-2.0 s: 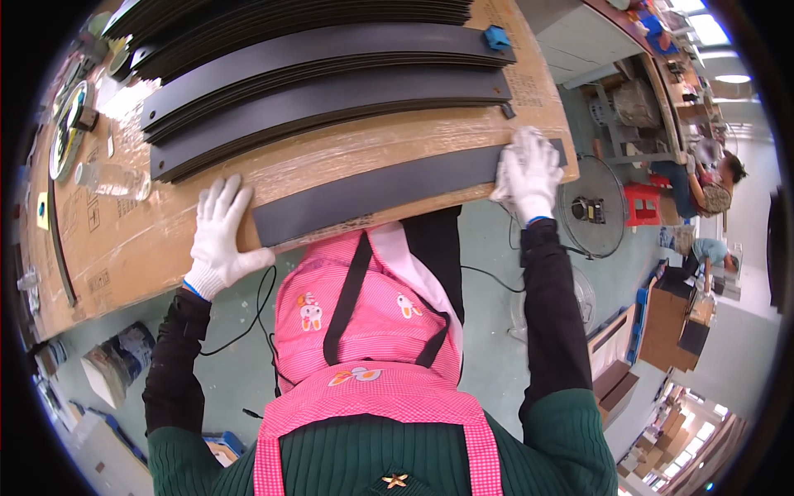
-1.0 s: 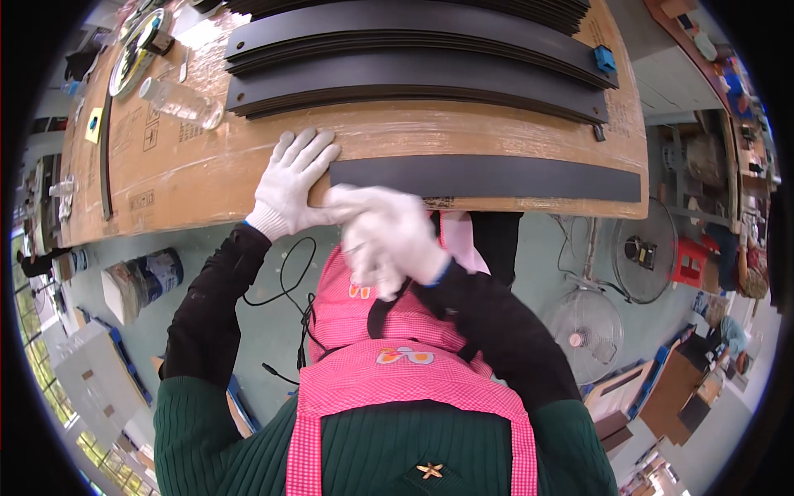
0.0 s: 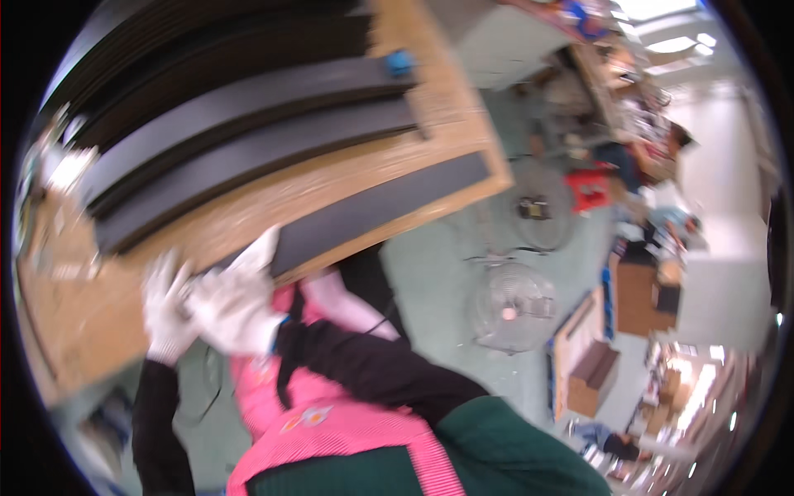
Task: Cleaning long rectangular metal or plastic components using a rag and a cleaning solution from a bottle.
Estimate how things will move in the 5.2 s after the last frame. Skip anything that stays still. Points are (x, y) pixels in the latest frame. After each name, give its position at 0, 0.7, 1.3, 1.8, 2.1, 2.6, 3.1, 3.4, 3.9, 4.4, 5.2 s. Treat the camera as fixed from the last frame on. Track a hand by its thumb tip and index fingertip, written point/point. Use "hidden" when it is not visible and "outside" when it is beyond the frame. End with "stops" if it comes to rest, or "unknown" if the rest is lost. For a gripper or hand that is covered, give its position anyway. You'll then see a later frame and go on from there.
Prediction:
long dark gray panel: (354, 215) (360, 206) (366, 206) (362, 210) (361, 216) (363, 225) (364, 223) (364, 216) (360, 207) (356, 204) (364, 202)
white rag: (242, 273) (231, 258) (240, 257) (234, 244) (231, 244) (219, 256) (218, 247) (229, 247) (238, 239) (230, 237) (254, 225)
left hand: (202, 301)/(186, 262) (193, 297)/(175, 261) (201, 310)/(177, 267) (201, 307)/(174, 266) (199, 312)/(171, 264) (198, 315)/(176, 274) (200, 317)/(173, 268) (201, 315)/(174, 266) (197, 307)/(168, 260) (202, 301)/(169, 255) (203, 311)/(177, 258)
right hand: (201, 310)/(203, 295) (198, 309)/(195, 290) (207, 312)/(202, 296) (200, 309)/(198, 292) (192, 293)/(194, 274) (182, 293)/(187, 283) (180, 293)/(189, 282) (194, 296)/(195, 278) (194, 289)/(194, 275) (203, 307)/(204, 294) (202, 279)/(201, 259)

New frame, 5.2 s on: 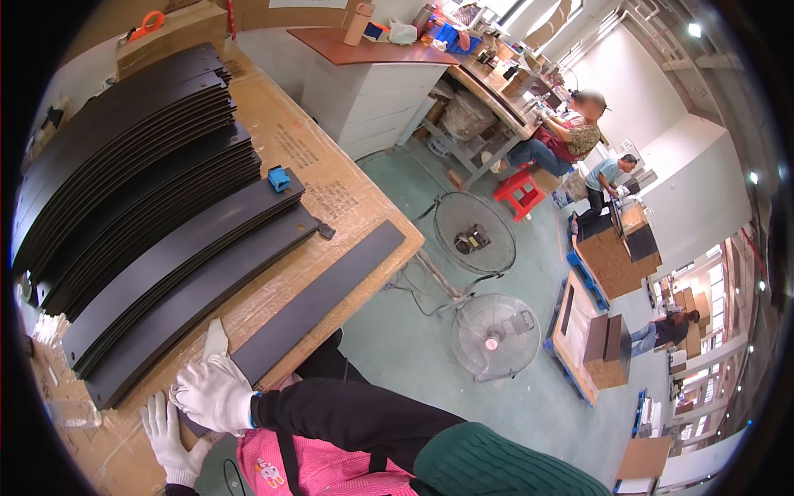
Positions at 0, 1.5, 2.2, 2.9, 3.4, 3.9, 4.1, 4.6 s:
long dark gray panel: (304, 310) (297, 312) (296, 308) (277, 337) (270, 342) stops
white rag: (218, 360) (205, 371) (204, 370) (243, 362) (239, 363) (249, 364) (234, 386) (237, 388)
left hand: (206, 442)/(167, 401) (205, 435)/(164, 398) (204, 430)/(158, 394) (212, 428)/(175, 393) (212, 431)/(173, 395) (214, 432)/(177, 395) stops
right hand: (193, 415)/(186, 399) (191, 429)/(186, 417) (192, 425)/(187, 411) (213, 401)/(199, 376) (216, 403)/(203, 389) (227, 403)/(214, 387) (220, 422)/(206, 411) (228, 427)/(210, 415)

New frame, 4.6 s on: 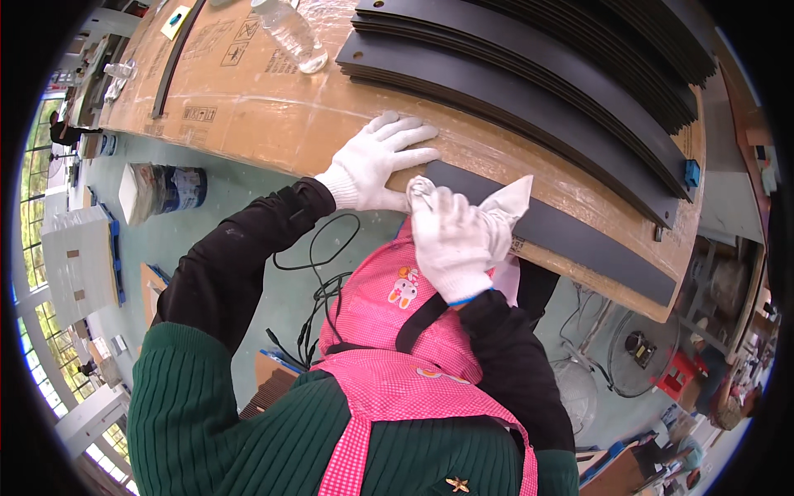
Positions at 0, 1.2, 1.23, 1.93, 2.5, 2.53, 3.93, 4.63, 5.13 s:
long dark gray panel: (568, 238) (564, 237) (571, 239) (592, 257) (597, 253) (597, 252) (586, 247) (651, 338) (651, 338)
white rag: (491, 216) (573, 264) (562, 258) (645, 303) (647, 299) (648, 299) (544, 339) (526, 356) (521, 362)
left hand: (418, 205)/(439, 152) (422, 180)/(434, 125) (433, 173)/(443, 119) (485, 247)/(508, 181) (486, 229)/(506, 175) (486, 230)/(505, 176) (453, 229)/(477, 174) unknown
right hand: (434, 221)/(435, 195) (531, 230)/(554, 214) (510, 221)/(527, 207) (665, 277)/(660, 282) (665, 273)/(661, 277) (664, 273)/(661, 277) (551, 308)/(551, 314) (521, 320)/(522, 327) (517, 326)/(517, 329)

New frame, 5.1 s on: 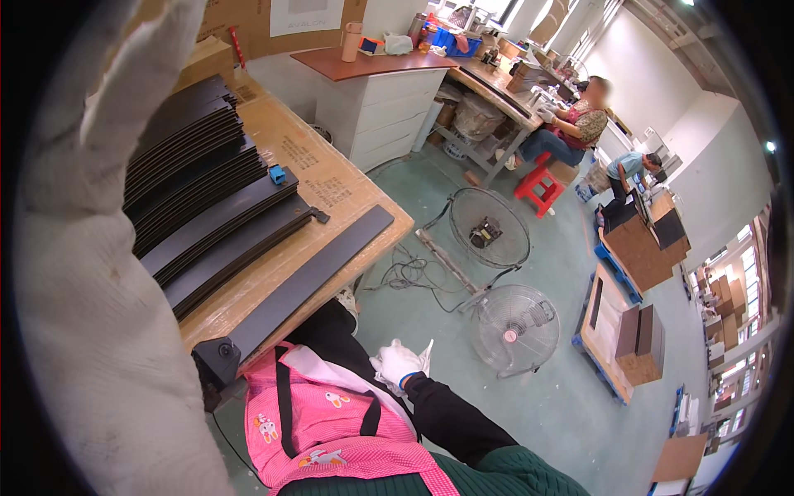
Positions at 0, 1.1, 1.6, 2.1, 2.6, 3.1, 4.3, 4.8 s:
long dark gray panel: (310, 278) (310, 278) (307, 294) (344, 287) (342, 327) (322, 322) (333, 313) (326, 326)
white rag: (412, 366) (417, 357) (435, 294) (290, 368) (388, 218) (371, 231) (388, 219) (383, 226)
left hand: (176, 33)/(141, 8) (255, 347)/(163, 196) (242, 389)/(214, 361) (259, 366)/(285, 356) (256, 404)/(290, 423) (246, 384)/(288, 400) (245, 399)/(275, 413) (254, 405)/(275, 411)
right hand: (372, 360)/(381, 361) (390, 335)/(395, 340) (433, 278)/(442, 282) (282, 397)/(269, 365) (377, 215)/(385, 204) (361, 236)/(378, 211) (383, 205)/(388, 201) (369, 217)/(375, 212)

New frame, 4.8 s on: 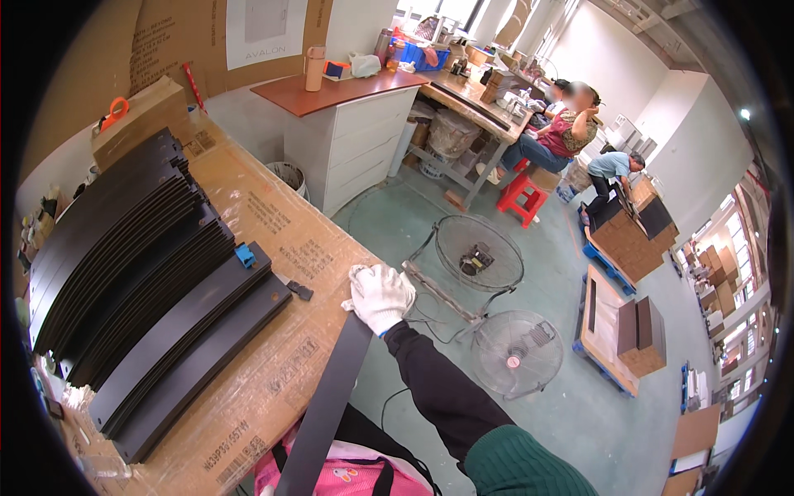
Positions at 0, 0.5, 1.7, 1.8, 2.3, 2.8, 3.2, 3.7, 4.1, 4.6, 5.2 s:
long dark gray panel: (328, 403) (337, 391) (312, 417) (307, 416) (293, 405) (281, 433) (296, 411) (269, 400) (250, 422) (238, 427) (252, 436)
white rag: (372, 291) (319, 413) (277, 484) (275, 483) (269, 464) (328, 352) (398, 288) (353, 318) (356, 289) stops
small blue edge trimmer: (244, 255) (244, 255) (244, 255) (244, 255) (244, 255) (244, 255) (244, 255) (244, 255) (244, 255) (305, 224) (349, 349)
left hand: (269, 485)/(291, 488) (264, 477)/(322, 492) (237, 454)/(298, 477) (230, 457)/(286, 476) (216, 438)/(257, 452) (203, 495)/outside outside (200, 495)/(201, 495) outside (224, 459)/(204, 450) (288, 428)/(257, 399)
right hand: (356, 283)/(362, 276) (305, 413)/(304, 404) outside/(266, 489) (285, 493)/(265, 485) (293, 491)/(280, 486) (326, 347)/(320, 328) (392, 264)/(397, 255) (348, 298)/(349, 285) (324, 260)/(337, 256) (311, 236)/(316, 226) (358, 354)/(351, 337)

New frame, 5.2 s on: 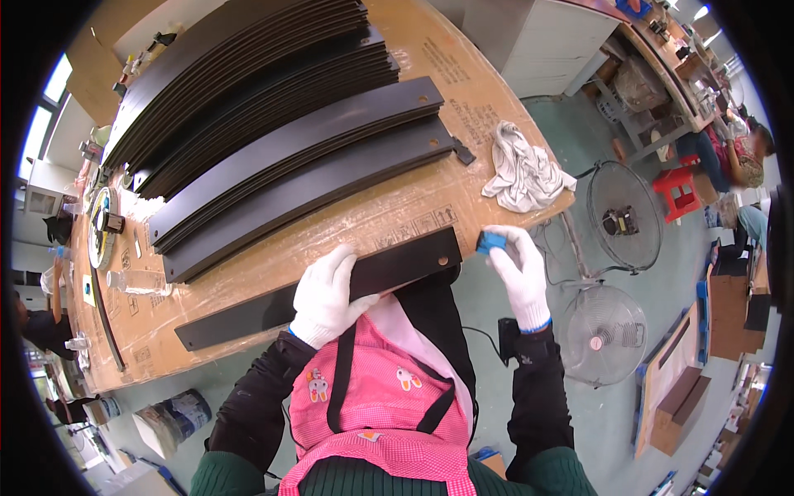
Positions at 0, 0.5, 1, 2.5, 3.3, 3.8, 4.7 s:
long dark gray panel: (325, 291) (328, 294) (330, 288) (400, 223) (378, 237) (394, 226) (371, 236)
small blue edge trimmer: (491, 241) (466, 223) (471, 214) (531, 283) (248, 297) (254, 314) (239, 276)
left hand: (369, 297)/(352, 253) (367, 301)/(351, 259) (367, 300)/(350, 257) (494, 215)/(467, 171) (352, 261)/(332, 236) (392, 257)/(365, 231) (362, 262)/(344, 230)
right hand: (492, 251)/(493, 228) (464, 231)/(466, 212) (465, 224)/(471, 204) (528, 289)/(536, 272) (275, 290)/(255, 275) (284, 303)/(261, 296) (269, 272)/(251, 257)

